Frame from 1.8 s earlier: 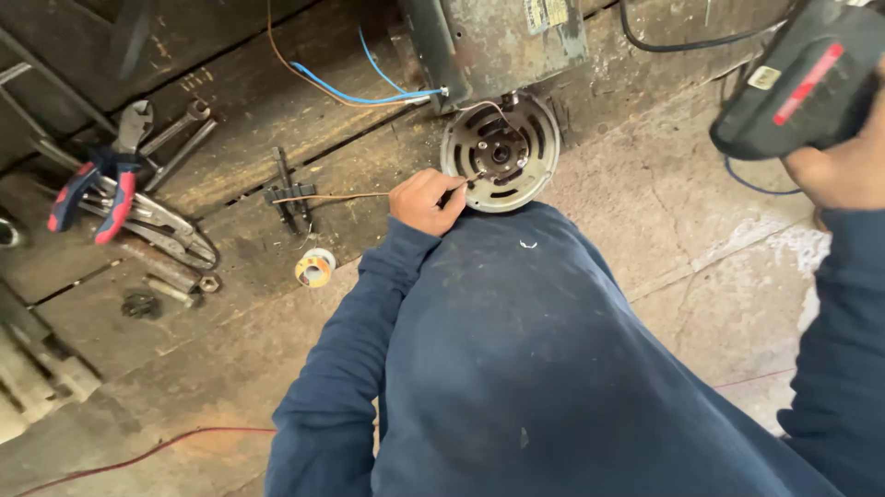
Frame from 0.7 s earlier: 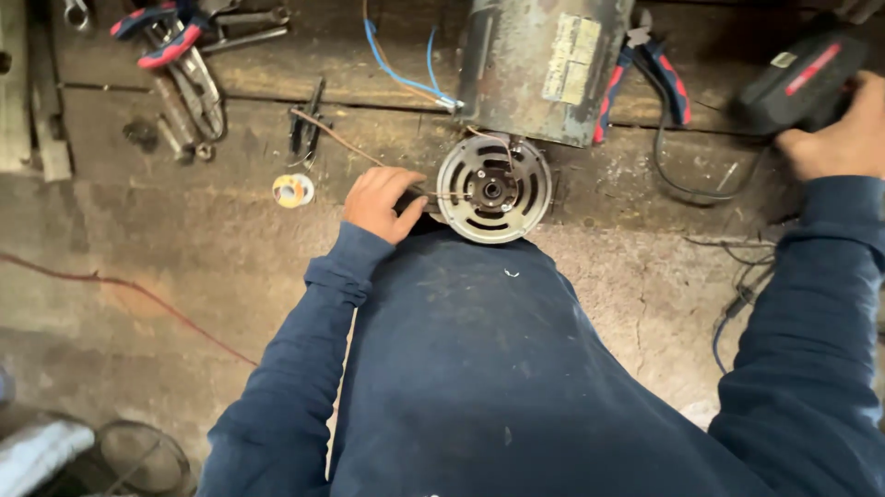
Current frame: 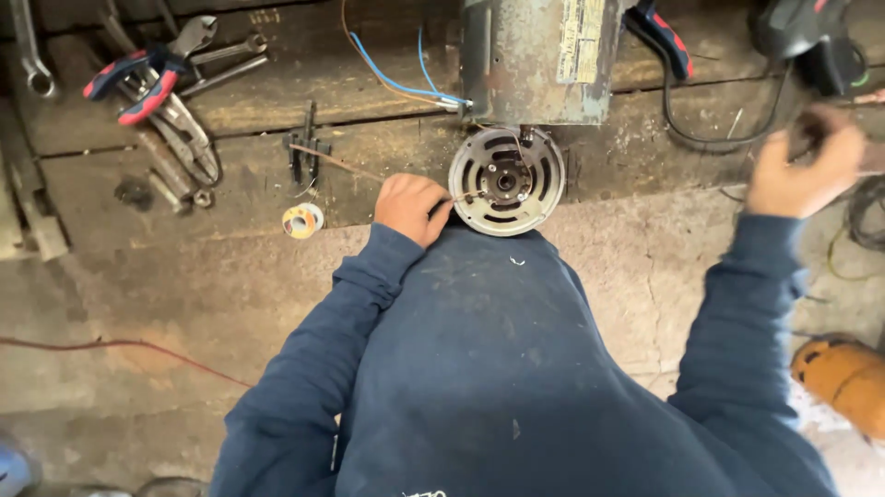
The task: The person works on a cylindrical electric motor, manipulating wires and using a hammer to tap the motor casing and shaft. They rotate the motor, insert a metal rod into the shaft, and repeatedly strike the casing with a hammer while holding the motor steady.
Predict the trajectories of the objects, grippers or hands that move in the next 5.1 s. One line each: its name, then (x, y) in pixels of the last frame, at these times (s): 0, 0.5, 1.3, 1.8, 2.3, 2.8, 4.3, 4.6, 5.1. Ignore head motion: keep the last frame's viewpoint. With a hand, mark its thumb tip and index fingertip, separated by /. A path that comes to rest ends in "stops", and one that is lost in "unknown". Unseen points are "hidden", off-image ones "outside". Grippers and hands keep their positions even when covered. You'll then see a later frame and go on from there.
round slotted motor end cap: (506, 181) (506, 181) (506, 181) (506, 181) (506, 181) (502, 185) (535, 173) (533, 167) (538, 158)
brown lead wire: (373, 177) (375, 204) (374, 166) (368, 224) (391, 202) (398, 203) (392, 183) stops
left hand: (452, 201)/(443, 203) (432, 211)/(423, 203) (300, 210)/(305, 202) (294, 221)/(303, 207) (360, 181)/(385, 179) (374, 200)/(372, 179) (500, 191)/(473, 157) (500, 181)/(470, 158) (501, 176)/(470, 150)
right hand: (784, 139)/(809, 110) (638, 206)/(645, 189) (396, 237)/(392, 212) (369, 224)/(374, 219) (507, 232)/(518, 222) (542, 205)/(540, 217) (598, 157)/(599, 181) (600, 147)/(606, 182) (617, 134)/(596, 156)

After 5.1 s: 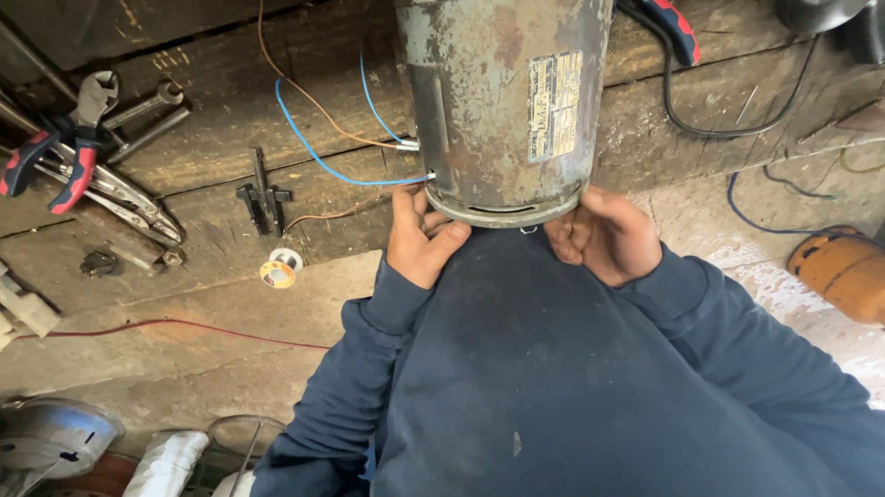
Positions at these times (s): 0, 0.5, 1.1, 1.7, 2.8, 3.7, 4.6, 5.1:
round slotted motor end cap: (503, 214) (505, 207) (505, 193) (513, 226) (499, 244) (499, 244) (501, 223) (499, 200)
brown lead wire: (351, 211) (351, 211) (351, 211) (351, 211) (453, 263) (434, 239) (313, 129) (329, 154)
left hand: (467, 226)/(432, 183) (463, 215)/(423, 165) (436, 205)/(434, 177) (457, 262)/(430, 198) (438, 224)/(434, 222) (423, 191)/(421, 171) (217, 165)/(219, 159) (254, 204)/(250, 190)
right hand: (588, 191)/(566, 218) (559, 187)/(574, 145) (543, 205)/(564, 162) (560, 222)/(574, 171) (458, 194)/(464, 186) (458, 182)/(458, 172) (528, 221)/(520, 209) (556, 218)/(560, 195)

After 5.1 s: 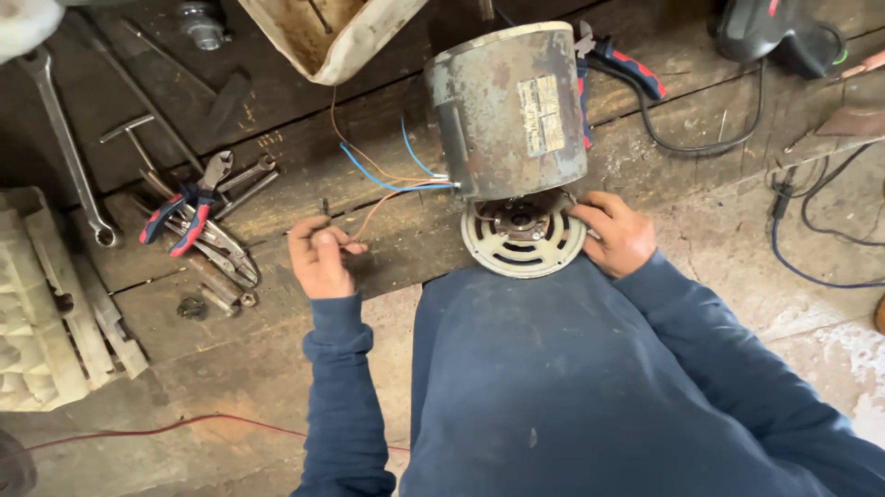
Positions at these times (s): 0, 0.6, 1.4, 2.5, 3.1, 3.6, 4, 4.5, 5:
round slotted motor end cap: (523, 231) (524, 222) (522, 208) (522, 202) (521, 202) (521, 202) (528, 199) stops
gray cylindrical electric motor: (507, 113) (507, 113) (507, 113) (508, 119) (508, 119) (508, 119) (516, 117) (530, 115) (532, 114)
brown lead wire: (379, 203) (380, 214) (397, 234) (392, 179) (392, 179) (392, 179) hidden hidden hidden
left hand: (323, 231)/(320, 223) (355, 249)/(357, 247) (353, 260)/(358, 256) (479, 210)/(439, 165) (483, 210)/(439, 165) (479, 214)/(433, 165) (510, 113)/(503, 77) (552, 67)/(516, 40) (554, 65)/(517, 37)
right hand: (572, 231)/(572, 210) (573, 192)/(572, 190) (576, 185)/(583, 176) (565, 177)/(591, 126) (547, 185)/(589, 116) (538, 214)/(591, 122) (526, 210)/(606, 127) (526, 202)/(596, 140) (528, 197)/(596, 145)

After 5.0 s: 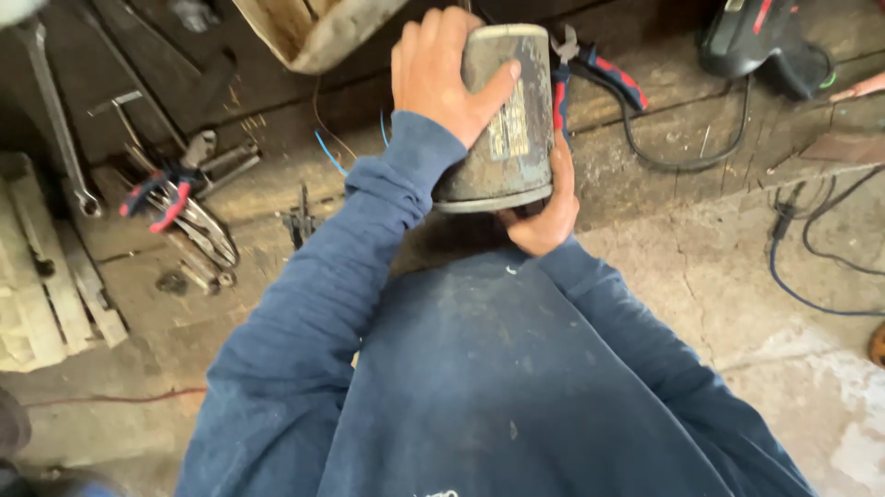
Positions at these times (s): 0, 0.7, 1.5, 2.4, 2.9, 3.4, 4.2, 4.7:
round slotted motor end cap: (495, 203) (490, 201) (485, 202) (485, 202) (488, 198) (489, 197) (489, 209) (466, 123)
gray cylindrical electric motor: (491, 117) (486, 116) (483, 116) (469, 121) (470, 117) (472, 116) (463, 135) (423, 170)
left hand: (515, 70)/(481, 40) (508, 69)/(476, 35) (507, 68)/(474, 43) (460, 246)/(413, 161) (462, 208)/(432, 139) (461, 208)/(429, 139) (429, 135)/(401, 83) (406, 277)/(395, 238)
right hand: (492, 199)/(560, 153) (487, 202)/(562, 166) (494, 191)/(538, 166) (511, 215)/(582, 143) (507, 199)/(546, 126) (507, 196)/(546, 123) (489, 221)/(508, 127) (413, 217)/(410, 138)

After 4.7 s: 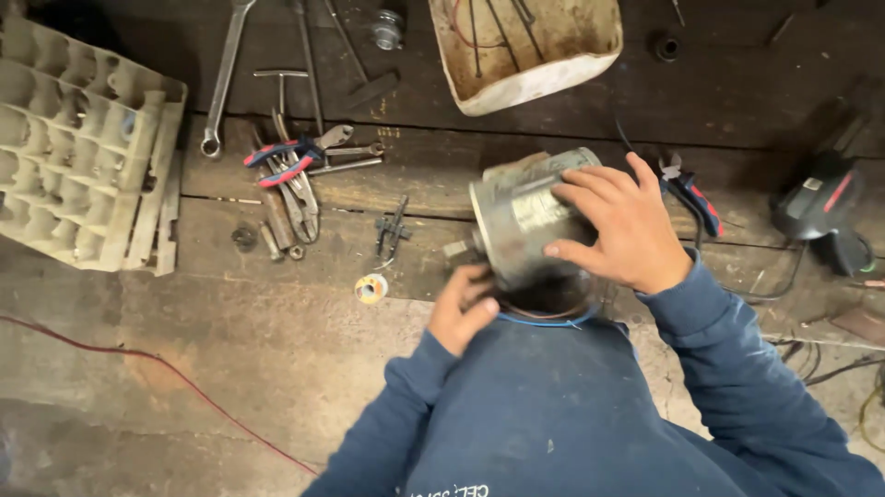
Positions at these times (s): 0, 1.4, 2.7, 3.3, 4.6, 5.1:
round slotted motor end cap: (600, 193) (610, 253) stops
long thin metal bolt: hidden hidden (392, 414) (451, 327) (476, 310) (486, 303)
left hand: (497, 303)/(488, 267) (502, 167)/(488, 171) (359, 417)/(362, 406) (410, 346)/(420, 339) (446, 324)/(455, 320) (465, 308)/(476, 306)
right hand: (540, 251)/(557, 188) (629, 288)/(627, 256) (428, 427)/(430, 418) (518, 380)/(521, 370) (545, 363)/(549, 353) (549, 360)/(551, 348)

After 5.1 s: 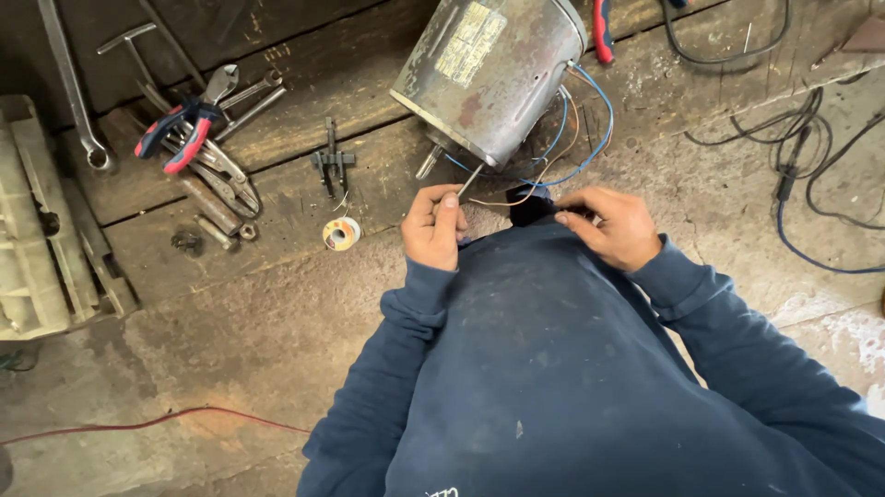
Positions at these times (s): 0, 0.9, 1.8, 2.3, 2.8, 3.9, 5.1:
long thin metal bolt: (469, 182) (471, 178) (469, 172) (474, 168) (474, 167) (476, 166) (483, 159)
left hand: (448, 197)/(460, 190) (461, 194)/(461, 184) (459, 189)/(457, 183) (463, 183)/(465, 180) (462, 174)/(462, 181) (470, 174)/(470, 186) (478, 177)/(468, 176)
right hand: (559, 214)/(558, 201) (558, 217)/(556, 206) (556, 228)/(554, 216) (533, 242)/(533, 232) (527, 278)/(528, 269) (512, 294)/(515, 284) (519, 284)/(523, 273)

